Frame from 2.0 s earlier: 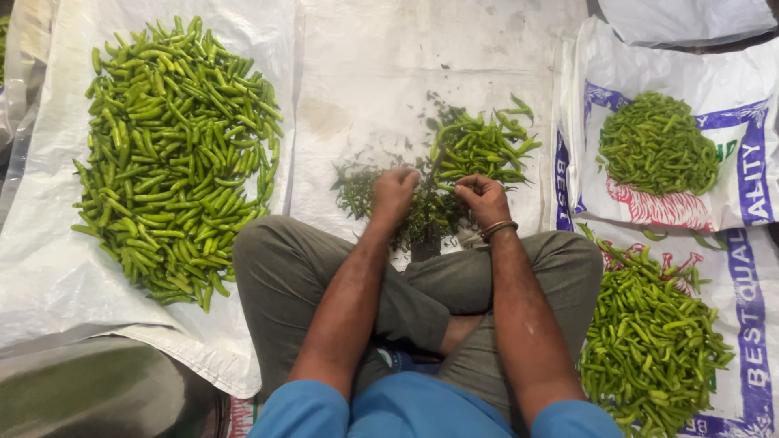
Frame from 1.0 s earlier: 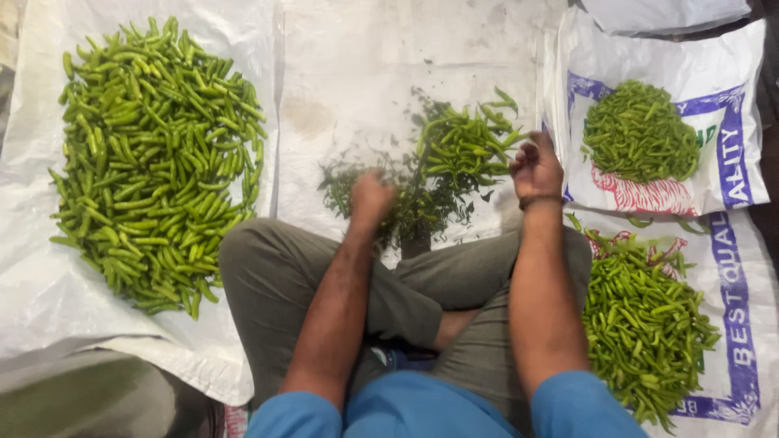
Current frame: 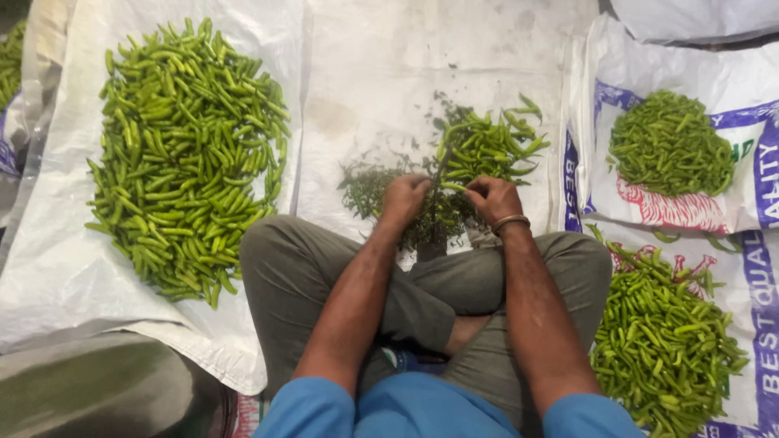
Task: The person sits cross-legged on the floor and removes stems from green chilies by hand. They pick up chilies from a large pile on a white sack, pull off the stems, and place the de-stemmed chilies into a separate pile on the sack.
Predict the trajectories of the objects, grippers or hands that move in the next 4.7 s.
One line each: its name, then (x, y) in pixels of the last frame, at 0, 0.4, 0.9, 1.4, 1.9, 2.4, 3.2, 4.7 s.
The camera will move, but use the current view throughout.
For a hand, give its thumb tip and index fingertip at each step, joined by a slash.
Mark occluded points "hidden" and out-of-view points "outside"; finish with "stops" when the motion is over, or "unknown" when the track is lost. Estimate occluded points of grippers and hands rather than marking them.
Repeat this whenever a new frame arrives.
green chili: hidden hidden hidden hidden (494, 167) (451, 191) (431, 195) hidden
left hand: (427, 180)/(427, 178) (428, 207)/(420, 203) (434, 191)/(433, 185) (355, 147)/(362, 149) (394, 161)/(398, 171) (428, 190)/(428, 188) (434, 200)/(436, 192) (405, 166)/(406, 167)
right hand: (467, 190)/(469, 186) (467, 197)/(469, 192) (450, 191)/(451, 185) (533, 158)/(533, 147) (498, 169)/(496, 165) (458, 191)/(453, 194) (449, 196)/(447, 194) (498, 177)/(500, 178)

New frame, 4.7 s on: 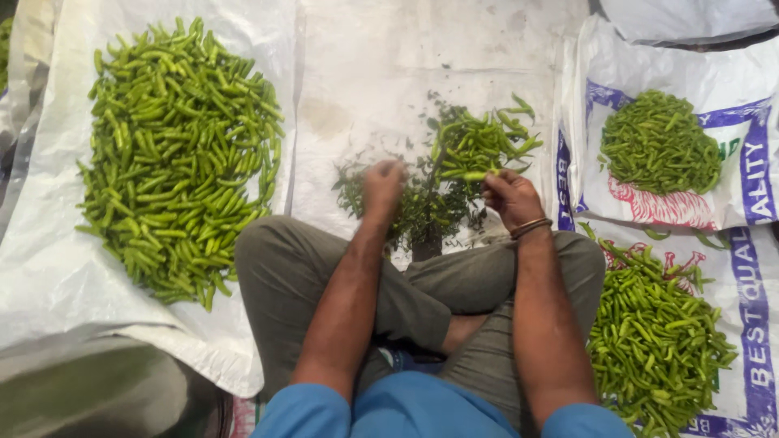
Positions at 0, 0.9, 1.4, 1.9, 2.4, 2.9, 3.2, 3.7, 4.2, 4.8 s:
green chili: (476, 176) (441, 196) (425, 193) hidden hidden hidden hidden hidden hidden hidden
green chili: hidden hidden hidden hidden hidden (449, 164) (427, 187) (482, 216) (443, 202) (442, 189)
left hand: (401, 164)/(402, 165) (428, 208)/(425, 199) (429, 197)/(429, 191) (403, 188)/(405, 193) (378, 158)/(380, 157) (412, 181)/(411, 183) (421, 192)/(420, 183) (469, 209)/(465, 198) (425, 193)/(423, 192) (423, 191)/(427, 191)
right hand: (494, 175)/(496, 177) (452, 196)/(452, 192) (439, 191)/(439, 191) (453, 190)/(457, 191) (457, 174)/(452, 172) (463, 172)/(457, 173) (436, 194)/(438, 189) (485, 219)/(487, 208) (446, 201)/(445, 195) (461, 181)/(449, 181)

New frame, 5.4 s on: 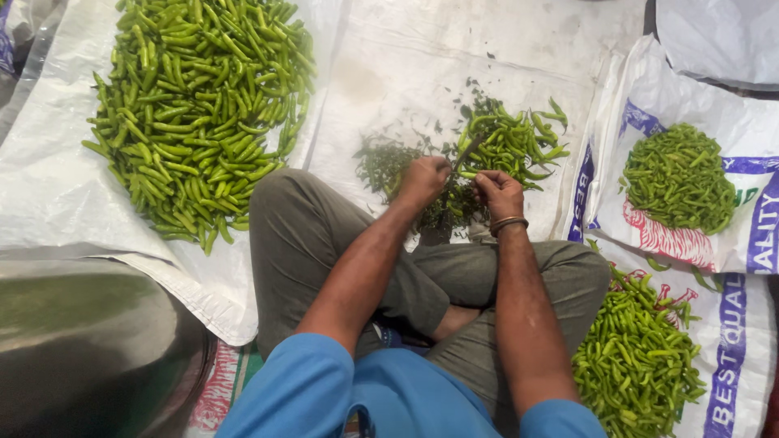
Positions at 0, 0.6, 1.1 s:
green chili: (470, 175) (454, 180) (450, 176)
left hand: (447, 172)/(449, 173) (454, 187)/(459, 176) (450, 182)/(448, 179)
right hand: (479, 176)/(479, 174) (469, 185)/(469, 178) (463, 182)/(461, 182)

